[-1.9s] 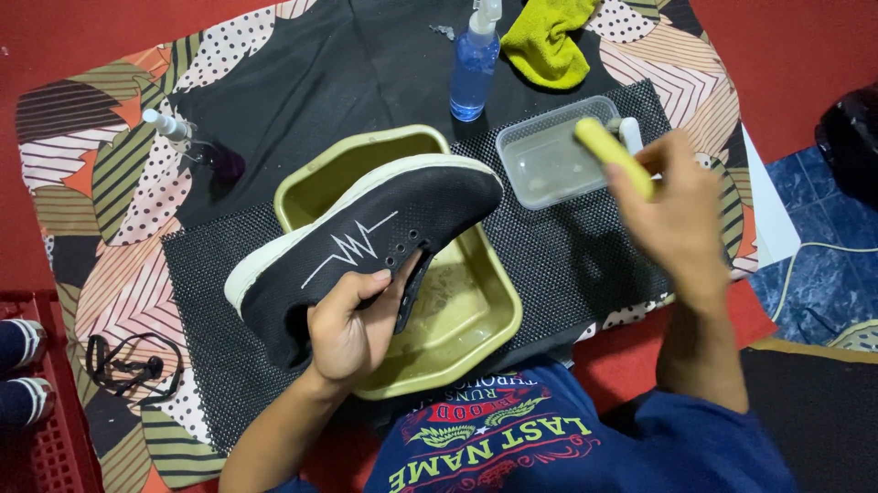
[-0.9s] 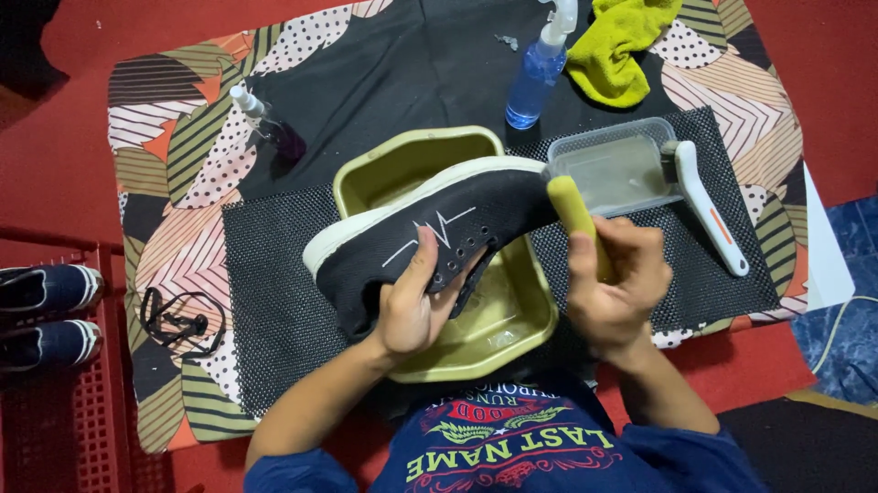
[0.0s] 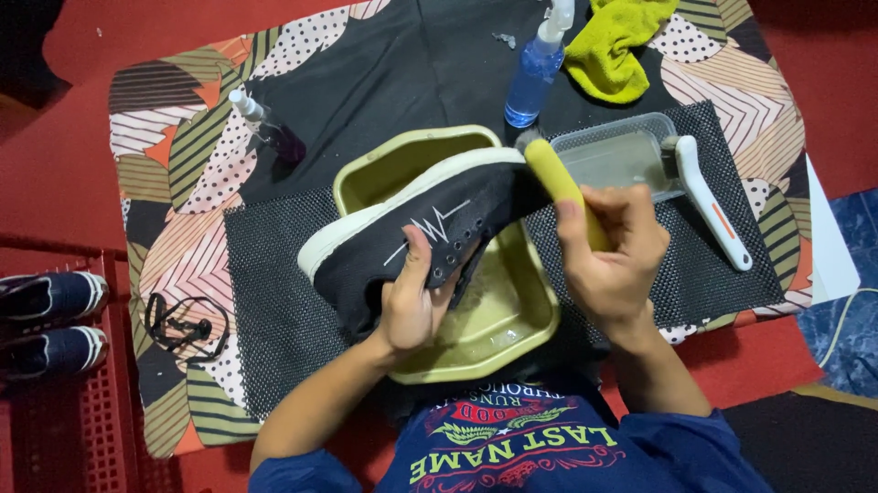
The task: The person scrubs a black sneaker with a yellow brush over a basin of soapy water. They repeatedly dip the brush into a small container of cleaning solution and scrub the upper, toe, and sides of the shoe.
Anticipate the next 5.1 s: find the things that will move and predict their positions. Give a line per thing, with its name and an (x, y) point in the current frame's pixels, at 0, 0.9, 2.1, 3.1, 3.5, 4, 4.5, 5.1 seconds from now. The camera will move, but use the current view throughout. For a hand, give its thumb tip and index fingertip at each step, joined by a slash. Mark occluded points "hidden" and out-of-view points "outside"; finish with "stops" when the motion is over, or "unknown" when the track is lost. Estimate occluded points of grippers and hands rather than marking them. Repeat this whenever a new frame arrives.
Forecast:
black sneaker with white sole: (427, 230) (420, 245) (427, 269) (422, 286) (401, 290) (406, 281) stops
yellow scrub brush: (567, 192) (529, 228) (519, 235) (491, 280) (541, 277) (551, 267) (510, 255) (538, 250)
left hand: (418, 238)/(467, 221) (468, 262)/(466, 233) (473, 278)/(472, 256) (454, 308)/(456, 285) (445, 313)/(451, 290) (449, 316)/(461, 295) (440, 287)/(467, 276) (466, 292)/(452, 318)
right hand: (566, 198)/(580, 195) (530, 234)/(553, 227) (520, 239)/(548, 233) (496, 288)/(518, 274) (543, 281)/(563, 270) (556, 272)/(587, 270) (510, 269)/(541, 260) (537, 266)/(581, 254)

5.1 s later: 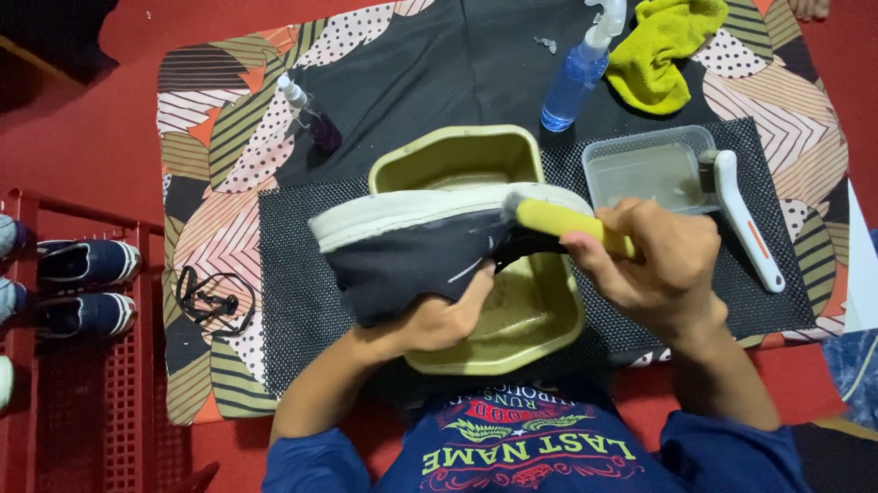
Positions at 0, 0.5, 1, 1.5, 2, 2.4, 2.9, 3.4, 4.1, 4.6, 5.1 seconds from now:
black sneaker with white sole: (442, 246) (435, 239) (451, 210) (452, 208) (455, 205) (457, 202) (449, 202) (452, 196) (455, 197) (450, 206) (457, 189)
yellow scrub brush: (573, 226) (564, 221) (507, 264) (533, 231) (545, 222) (550, 234) (575, 216) (574, 217) (547, 231) (552, 213) (611, 212)
left hand: (497, 264)/(481, 289) (468, 251)/(464, 245) (497, 268)/(474, 265) (488, 288)/(489, 282) (488, 253)/(484, 272) (451, 267)/(486, 222) (425, 265)/(465, 223) (428, 255)/(463, 204) (429, 257)/(469, 211) (450, 272)/(476, 246) (420, 250)/(458, 199)
right hand: (571, 241)/(617, 232) (564, 231)/(591, 243) (502, 277)/(527, 282) (535, 249)/(556, 243) (547, 234)/(565, 228) (553, 246)/(575, 243) (572, 234)/(596, 233) (568, 234)/(589, 230) (542, 243)/(564, 245) (551, 229)/(578, 227) (609, 228)/(635, 223)

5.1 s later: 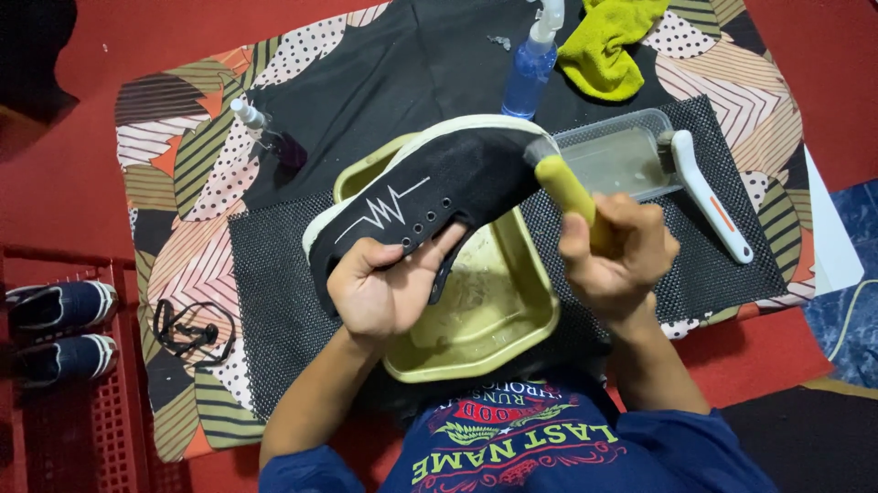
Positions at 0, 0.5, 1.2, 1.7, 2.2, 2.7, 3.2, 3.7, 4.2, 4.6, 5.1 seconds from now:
black sneaker with white sole: (423, 194) (437, 190) (444, 169) (434, 216) (448, 227) (444, 215) (356, 220) (402, 222) (411, 225) (412, 230) (414, 231)
yellow scrub brush: (573, 203) (538, 248) (527, 242) (633, 140) (642, 139) (658, 180) (643, 180) (605, 185) (599, 190) (600, 190) (837, 120)
left hand: (392, 259)/(425, 204) (378, 251)/(423, 192) (360, 248)/(415, 188) (444, 282)/(476, 237) (478, 261)/(500, 241) (332, 216)/(367, 169) (255, 226)/(280, 176) (309, 208)/(344, 184) (326, 198)/(363, 176) (328, 195)/(367, 175) (344, 199)/(397, 169)
right hand: (573, 219)/(598, 211) (525, 275)/(548, 263) (520, 259)/(532, 245) (588, 184)/(604, 163) (597, 189)/(611, 173) (595, 236)/(621, 198) (630, 189)/(607, 188) (601, 193)/(620, 187) (595, 199)/(614, 192) (596, 200)/(614, 194) (817, 150)/(849, 99)

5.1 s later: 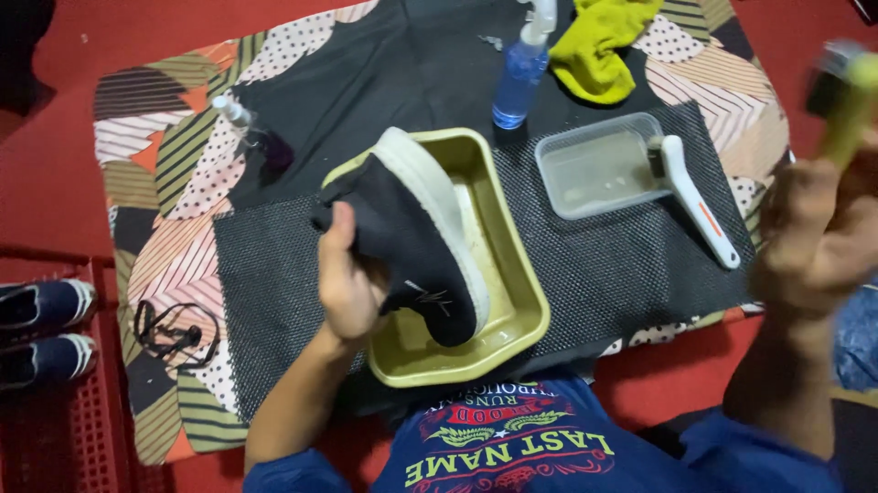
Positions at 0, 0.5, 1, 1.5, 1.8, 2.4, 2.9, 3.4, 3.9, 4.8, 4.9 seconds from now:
black sneaker with white sole: (409, 240) (423, 227) (413, 223) (425, 240) (424, 239) (430, 236) (431, 228) (441, 222) (426, 220) (436, 220) (432, 229)
yellow scrub brush: (840, 134) (599, 226) (497, 297) (496, 271) (507, 259) (478, 254) (466, 250) (451, 274) (462, 289) (477, 254) (482, 226)
left hand: (336, 206)/(391, 175) (360, 205)/(418, 173) (369, 218)/(419, 196) (372, 219)/(414, 229) (386, 212)/(421, 228) (399, 244)/(379, 238) (410, 245)/(414, 217) (428, 256)/(395, 242) (413, 239)/(369, 197) (395, 225)/(405, 182) (385, 224)/(430, 189)
right hand: (819, 165)/(852, 113) (595, 241)/(608, 208) (500, 309)/(503, 284) (498, 287)/(503, 262) (507, 276)/(517, 252) (484, 272)/(489, 243) (471, 272)/(477, 242) (455, 292)/(456, 262) (469, 307)/(469, 281) (479, 273)/(486, 253) (492, 243)/(494, 227)

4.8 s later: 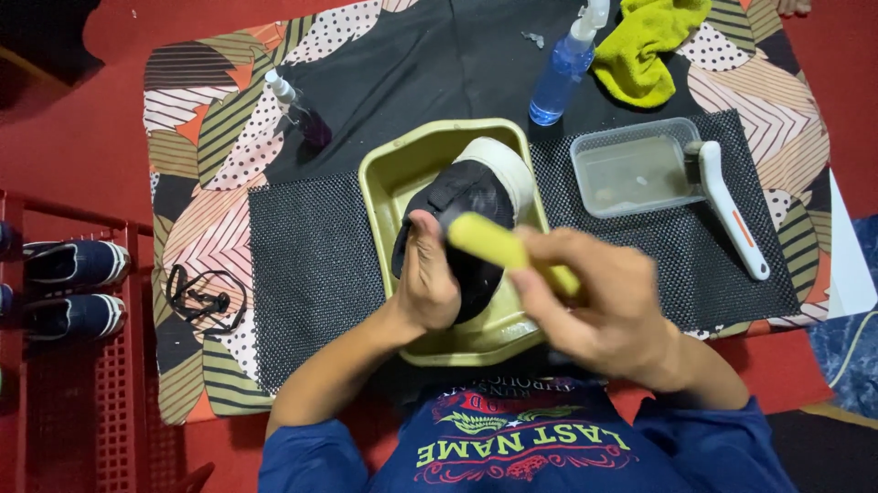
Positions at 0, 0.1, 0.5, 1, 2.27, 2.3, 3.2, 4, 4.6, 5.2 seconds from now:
black sneaker with white sole: (466, 219) (462, 228) (465, 229) (464, 229) (440, 218) (437, 218) (445, 204) (459, 211) (461, 199) (452, 203)
yellow scrub brush: (510, 253) (517, 227) (530, 204) (541, 287) (501, 251) (493, 263) (562, 267) (639, 196) (629, 198) (628, 198)
left hand: (426, 220)/(438, 179) (417, 219)/(463, 188) (424, 217)/(476, 194) (426, 224)/(449, 189) (361, 196)/(406, 147) (363, 196)/(406, 148) (367, 176)/(437, 161) (419, 154)/(436, 167) (402, 156)/(431, 157) (397, 177)/(426, 211)
right hand: (511, 272)/(520, 253) (525, 244)/(528, 228) (533, 215)/(539, 204) (544, 306)/(558, 282) (504, 275)/(512, 255) (497, 280)/(504, 262) (512, 266)/(554, 272) (634, 198)/(653, 198) (623, 201)/(643, 201) (622, 204)/(643, 202)

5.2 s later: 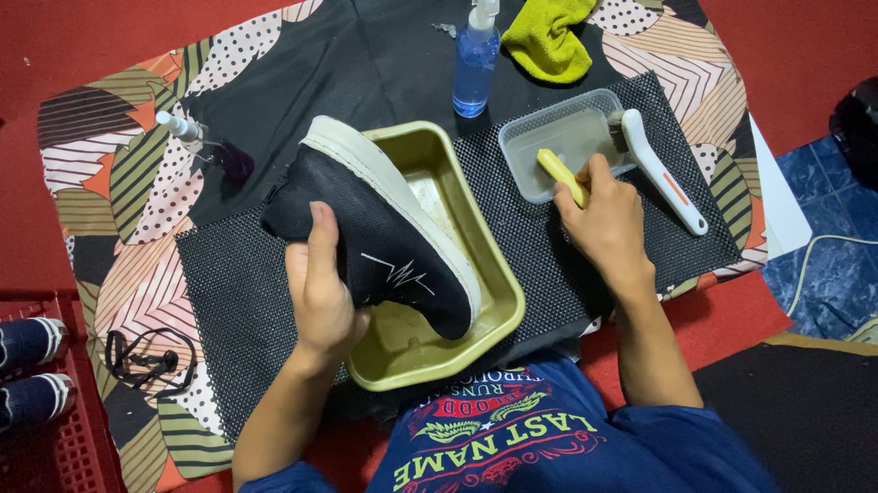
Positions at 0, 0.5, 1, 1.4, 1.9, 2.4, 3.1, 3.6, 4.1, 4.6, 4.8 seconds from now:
black sneaker with white sole: (381, 230) (384, 237) (385, 238) (385, 240) (387, 239) (391, 223) (366, 224) (351, 229) (349, 221) (355, 220) (336, 224)
yellow scrub brush: (567, 182) (566, 183) (566, 183) (566, 184) (566, 182) (685, 156) (457, 257) (438, 249) (411, 261) (402, 310) (433, 274)
left hand: (316, 214)/(356, 244) (308, 204)/(346, 241) (308, 201)/(352, 227) (308, 198)/(357, 216) (309, 193)/(369, 197) (308, 194)/(357, 149) (295, 198)/(354, 158) (268, 208)/(330, 160) (268, 214)/(319, 166) (235, 201)/(289, 159) (221, 198)/(269, 155)
right hand: (562, 190)/(582, 184) (561, 189)/(580, 185) (561, 190)/(580, 185) (561, 190)/(580, 185) (563, 191)/(582, 184) (677, 171)/(697, 166) (461, 272)/(468, 245) (441, 267)/(449, 245) (418, 279)/(420, 257) (410, 326)/(415, 316) (445, 294)/(451, 273)

